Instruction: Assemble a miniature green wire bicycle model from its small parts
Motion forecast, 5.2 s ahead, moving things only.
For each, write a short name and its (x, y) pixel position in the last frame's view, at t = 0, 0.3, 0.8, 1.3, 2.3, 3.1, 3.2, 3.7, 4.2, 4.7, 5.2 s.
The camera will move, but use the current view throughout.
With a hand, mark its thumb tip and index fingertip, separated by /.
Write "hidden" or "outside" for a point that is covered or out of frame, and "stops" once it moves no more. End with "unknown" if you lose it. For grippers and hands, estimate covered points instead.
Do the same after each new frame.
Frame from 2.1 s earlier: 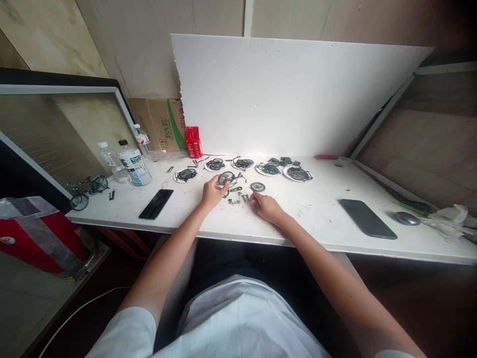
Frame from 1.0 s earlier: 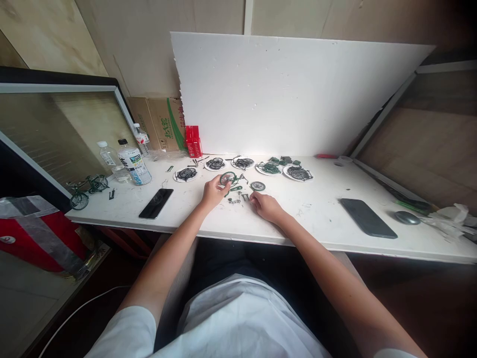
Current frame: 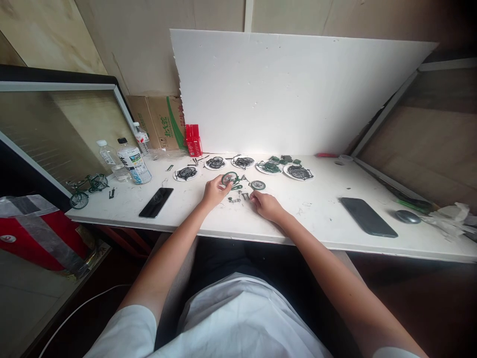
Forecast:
green miniature bicycle frame with wheel: (233, 179) (234, 179) (235, 180) (233, 179) (233, 180) (235, 180) (234, 180) (230, 177) (223, 174) (223, 172) (246, 190)
left hand: (232, 183)/(231, 180) (233, 183)/(232, 181) (232, 184)/(232, 179) (231, 183)/(231, 179) (231, 184)/(231, 178) (232, 184)/(233, 179) (231, 184)/(232, 177) (229, 181)/(228, 175) (223, 174)/(220, 170) (222, 167)/(220, 167) (244, 184)/(245, 184)
right hand: (255, 200)/(252, 201) (255, 200)/(252, 201) (255, 200)/(252, 201) (256, 201)/(252, 200) (256, 201)/(252, 201) (255, 200)/(252, 201) (255, 200)/(252, 201) (256, 200)/(253, 199) (258, 197)/(258, 196) (260, 192)/(261, 193) (261, 184)/(263, 188)

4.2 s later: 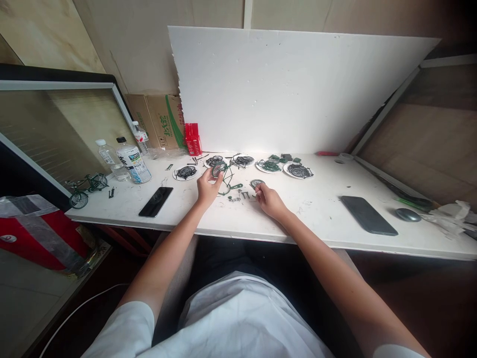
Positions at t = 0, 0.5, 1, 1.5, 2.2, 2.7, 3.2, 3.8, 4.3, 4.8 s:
green miniature bicycle frame with wheel: (222, 173) (223, 171) (246, 188) (252, 193) (248, 190) (249, 190) (249, 186) (252, 186) stops
left hand: (223, 173)/(220, 169) (222, 166)/(220, 165) (243, 183)/(245, 182) (250, 191)/(254, 191) (243, 183)/(247, 183) (247, 186)/(249, 185) (250, 182)/(248, 179) (257, 188)/(255, 181) stops
right hand: (258, 195)/(258, 195) (260, 191)/(261, 191) (261, 183)/(263, 187) (262, 196)/(261, 188) (257, 188)/(257, 190) (259, 192)/(256, 188) (264, 177)/(264, 177) (257, 183)/(256, 183) stops

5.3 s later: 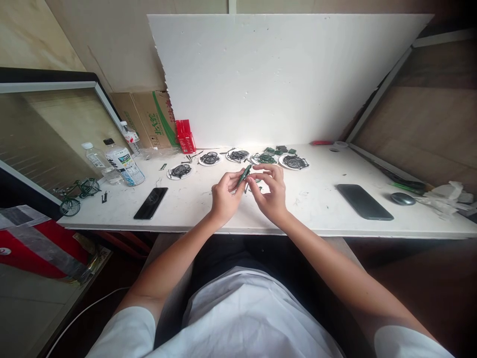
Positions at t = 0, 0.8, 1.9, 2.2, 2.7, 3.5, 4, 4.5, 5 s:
left hand: (251, 183)/(243, 175) (246, 184)/(242, 176) (246, 189)/(240, 187) (246, 189)/(241, 187) (245, 189)/(240, 186) (246, 189)/(241, 186) (246, 189)/(241, 186) (244, 189)/(240, 186) (244, 188)/(244, 180)
right hand: (250, 180)/(248, 179) (248, 181)/(246, 180) (246, 186)/(248, 191) (247, 185)/(249, 190) (248, 185)/(248, 190) (248, 185)/(248, 190) (244, 188)/(248, 190) stops

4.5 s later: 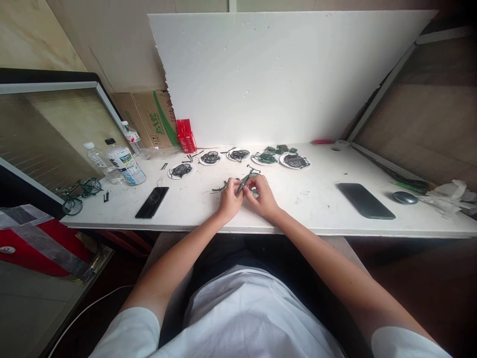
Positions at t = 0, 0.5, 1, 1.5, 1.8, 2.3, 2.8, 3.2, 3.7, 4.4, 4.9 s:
left hand: (245, 188)/(241, 185) (245, 187)/(245, 179) (245, 187)/(247, 184) (244, 188)/(246, 186) (245, 188)/(246, 187) (243, 188)/(245, 187) (242, 188)/(241, 193) (243, 188)/(242, 191) (242, 187)/(243, 190) (248, 182)/(248, 175) (247, 182)/(243, 191)
right hand: (245, 188)/(246, 187) (245, 187)/(246, 188) (245, 187)/(246, 187) (245, 186)/(245, 188) (244, 186)/(245, 188) (245, 187)/(244, 188) (246, 188)/(243, 187) (245, 187)/(244, 186) (246, 186)/(244, 186) (253, 178)/(250, 177) (254, 180)/(249, 178)

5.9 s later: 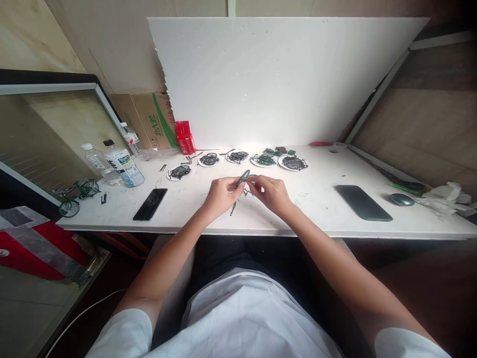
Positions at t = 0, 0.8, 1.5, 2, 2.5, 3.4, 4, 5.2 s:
left hand: (246, 184)/(247, 186) (247, 184)/(248, 188) (242, 186)/(240, 173) (242, 186)/(242, 176) (242, 187)/(242, 176) (242, 186)/(242, 175) (243, 186)/(243, 192) (241, 186)/(241, 175)

